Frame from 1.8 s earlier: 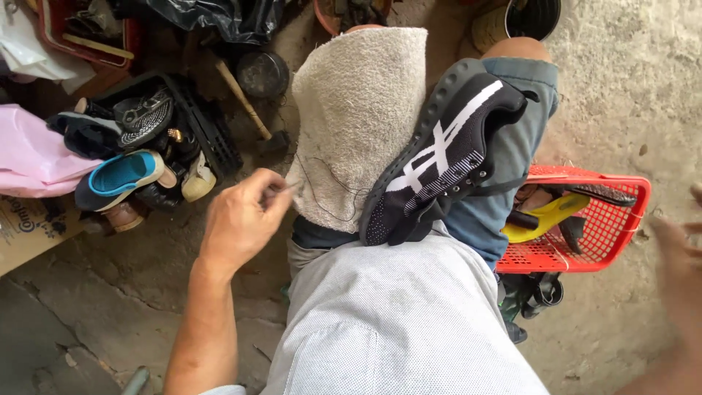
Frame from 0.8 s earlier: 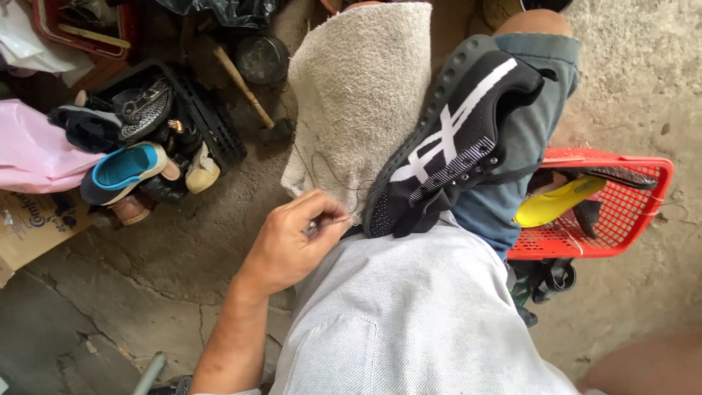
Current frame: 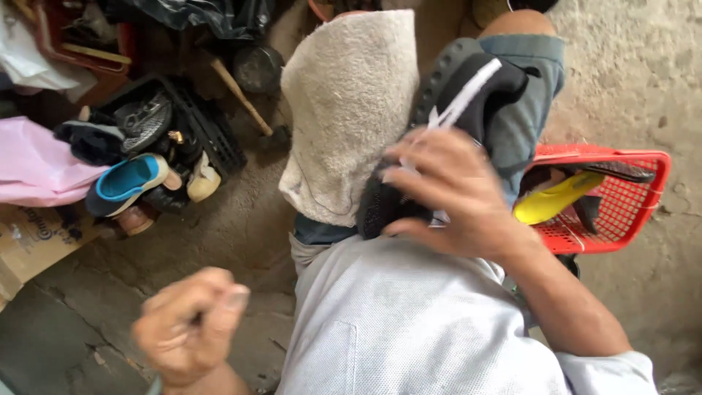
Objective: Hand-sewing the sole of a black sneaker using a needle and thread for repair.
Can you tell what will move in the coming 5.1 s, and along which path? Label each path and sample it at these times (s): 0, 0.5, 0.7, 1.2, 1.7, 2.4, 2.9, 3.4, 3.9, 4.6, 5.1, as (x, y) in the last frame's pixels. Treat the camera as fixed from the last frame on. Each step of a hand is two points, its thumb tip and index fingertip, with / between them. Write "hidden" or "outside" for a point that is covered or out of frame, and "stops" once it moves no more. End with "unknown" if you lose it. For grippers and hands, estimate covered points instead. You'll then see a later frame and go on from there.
black sneaker with white stripes: (452, 121) (436, 143) (436, 143) (436, 143) (444, 142) (443, 141) (444, 140) (445, 141) (447, 141) (443, 143) (449, 141)
wooden-handled sewing awl: (197, 318) (187, 251) (257, 227) (342, 228) (338, 235) (340, 210) (352, 228) (354, 227) (349, 215) (97, 310) (337, 227)
black sewing thread: (330, 190) (333, 193) (321, 205) (306, 183) (346, 187) (301, 176) (303, 181) (304, 182) (305, 183) (324, 215) (348, 200)
left hand: (242, 292)/(216, 327) (203, 203)/(201, 207) (270, 211)/(261, 225) (363, 211)/(340, 230) (363, 213)/(342, 237) (360, 188)/(366, 179) (355, 203)/(364, 179) (353, 201)/(367, 165) (360, 207)/(371, 157) (108, 311)/(86, 313) (354, 206)/(348, 195)
right hand: (391, 221)/(398, 169) (517, 177)/(538, 200) (603, 150)/(613, 162) (510, 167)/(518, 146) (420, 199)/(428, 175) (447, 176)/(452, 176) (443, 175)/(453, 172) (445, 174)/(451, 170) (446, 177)/(445, 162) (445, 173)/(460, 177) (510, 143)/(528, 157)

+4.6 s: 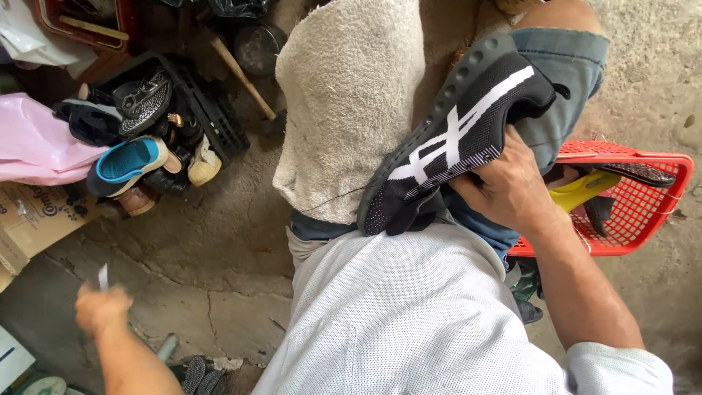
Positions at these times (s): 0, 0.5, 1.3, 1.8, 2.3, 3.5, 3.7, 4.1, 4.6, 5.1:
black sneaker with white stripes: (455, 134) (462, 132) (461, 134) (455, 131) (460, 150) (453, 155) (450, 156) (449, 153) (449, 148) (447, 144)
wooden-handled sewing awl: (104, 285) (333, 221) (339, 244) (335, 236) (340, 252) (314, 236) (309, 232) (310, 229) (312, 228) (317, 223)
black sewing thread: (329, 200) (353, 194) hidden hidden hidden (350, 203) stops
left hand: (115, 287)/(95, 288) (355, 200)/(349, 189) (356, 220)/(369, 206) (359, 214)/(366, 205) (377, 241)/(364, 216) (324, 250)/(350, 221) (315, 245)/(346, 221) (316, 246)/(346, 219) (313, 246)/(346, 217) (317, 236)/(356, 209)
right hand: (455, 168)/(471, 172) (529, 139)/(547, 155) (469, 178)/(485, 171) (473, 146)/(489, 156) (404, 221)/(397, 216) (388, 218)/(389, 205) (387, 219)/(387, 204) (385, 217)/(389, 198) (380, 215)/(389, 196) (377, 210)/(394, 193)

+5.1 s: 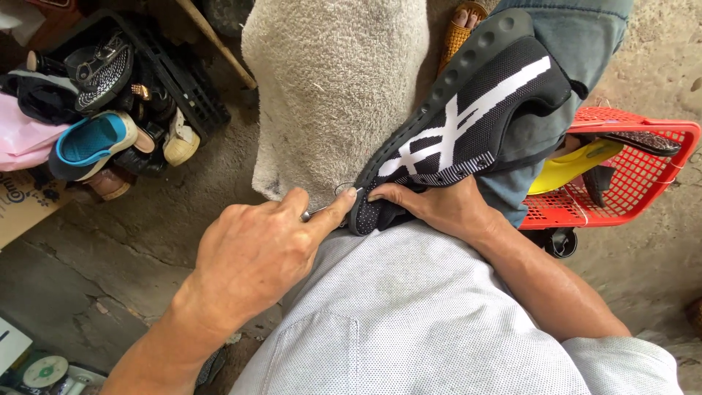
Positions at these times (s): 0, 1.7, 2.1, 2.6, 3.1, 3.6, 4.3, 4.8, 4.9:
black sneaker with white stripes: (456, 123) (501, 142) hidden (470, 139) (468, 157) (478, 159) (467, 127) (452, 122) (459, 122)
wooden-handled sewing awl: (306, 215) (410, 292) (410, 292) (333, 204) (324, 200) (339, 193) (328, 184) (301, 180) (310, 177)
black sewing thread: (342, 187) hidden hidden hidden hidden hidden hidden (325, 174) (330, 173)
right hand: (372, 194)/(391, 175) (488, 141)/(503, 110) (605, 215)/(569, 226) (456, 167)/(454, 159) (409, 164)/(410, 157) (408, 162)/(413, 155) (428, 161)/(440, 156) (422, 150)/(437, 148) (427, 151)/(443, 149)

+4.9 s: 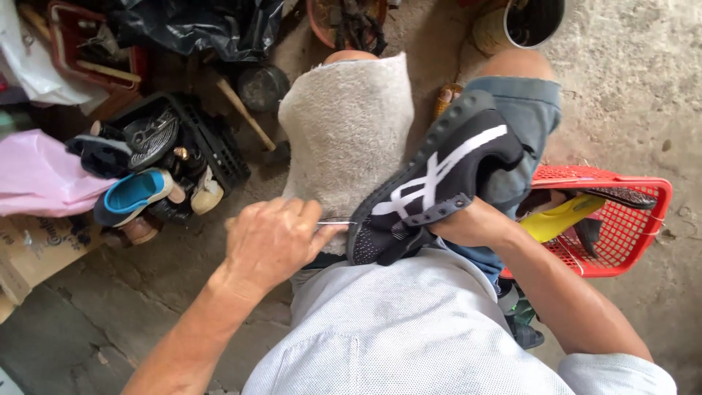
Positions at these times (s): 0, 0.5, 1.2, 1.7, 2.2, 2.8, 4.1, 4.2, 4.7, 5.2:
black sneaker with white stripes: (433, 179) (440, 169) (440, 160) (438, 162) (447, 161) (455, 169) (438, 173) stops
wooden-handled sewing awl: (318, 223) (321, 234) (341, 228) (319, 236) (238, 272) (228, 275) (313, 244) (312, 250) (308, 257) (321, 262)
black sewing thread: (335, 219) (337, 219) (355, 210) (348, 223) (318, 223) (316, 224) (337, 230) (343, 227) (340, 232) (324, 229)
left hand: (340, 228)/(306, 225) (305, 241)/(327, 223) (359, 223)/(355, 218) (337, 229)/(342, 227) (258, 261)/(257, 255) (254, 260)/(256, 262) (325, 237)/(327, 233) (327, 246)/(325, 247) (328, 241)/(333, 229) (329, 250)/(330, 244)
right hand: (414, 201)/(427, 200) (401, 269)/(397, 230) (371, 243)/(370, 196) (383, 268)/(369, 200) (367, 243)/(364, 207) (354, 229)/(363, 209) (496, 202)/(500, 200) (535, 189)/(529, 187) (626, 136)/(638, 116) (434, 218)/(433, 206)

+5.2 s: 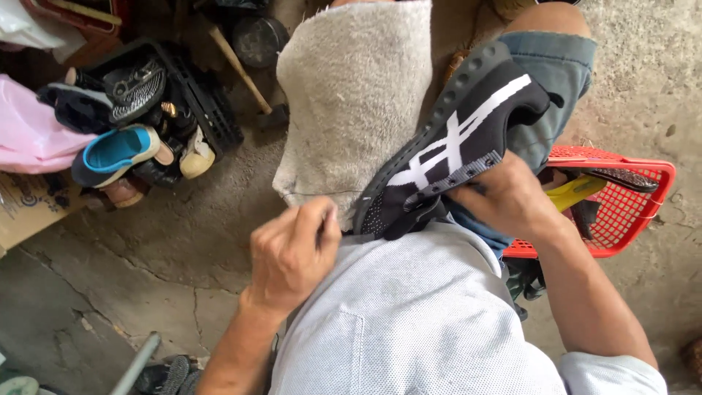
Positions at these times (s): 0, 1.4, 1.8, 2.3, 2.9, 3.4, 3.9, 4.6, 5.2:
black sneaker with white stripes: (453, 140) (453, 144) (453, 144) (453, 145) (458, 147) (452, 147) (454, 143) (455, 147) (461, 157)
wooden-handled sewing awl: (322, 228) (231, 222) (321, 246) (277, 256) (154, 249) (217, 252) (338, 242) stops
black sewing thread: (327, 194) (329, 221) (303, 183) (304, 183) (320, 204) (310, 203) (294, 206) (303, 207) (303, 207)
left hand: (331, 216)/(333, 210) (257, 194)/(257, 190) (346, 242)/(344, 222) (288, 262)/(297, 251) (170, 218)/(175, 213) (221, 216)/(239, 213) (344, 221)/(361, 210) (370, 229)/(362, 205) (369, 230)/(360, 205)
right hand: (443, 189)/(443, 176) (618, 183)/(611, 203) (493, 182)/(487, 171) (458, 177)/(450, 166) (442, 186)/(442, 174) (448, 175)/(450, 164) (447, 163)/(458, 156) (436, 213)/(420, 192) (393, 220)/(382, 209)

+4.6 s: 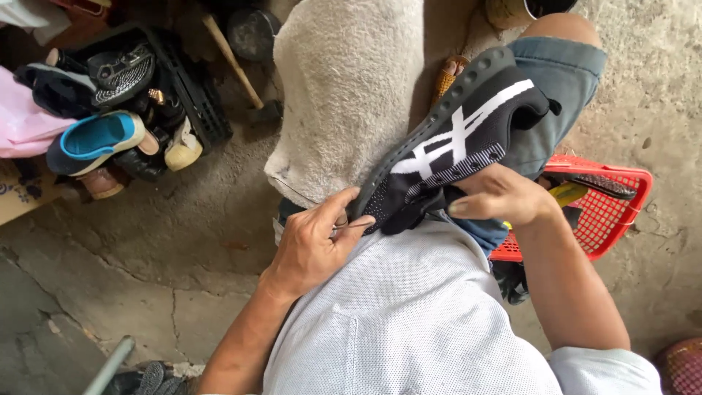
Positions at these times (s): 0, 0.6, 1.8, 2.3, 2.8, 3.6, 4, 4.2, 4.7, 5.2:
wooden-handled sewing awl: (335, 228) (335, 227) (300, 227) (298, 216) (297, 215) (303, 205) (306, 205) (311, 203) (318, 205) (321, 205)
left hand: (367, 218)/(360, 194) (365, 220)/(357, 194) (310, 224)/(321, 200) (302, 227)/(330, 204) (294, 230)/(328, 206) (305, 227)/(345, 197) (309, 224)/(350, 196) (313, 218)/(355, 192) (316, 211)/(356, 190) (325, 209)/(358, 191)
right hand: (434, 204)/(417, 183) (390, 209)/(380, 198) (383, 199)/(385, 182) (373, 202)/(383, 191) (372, 202)/(381, 193) (367, 202)/(375, 183) (368, 201)/(381, 182) (368, 202)/(389, 169) (368, 197)/(392, 170) (369, 194)/(394, 168)

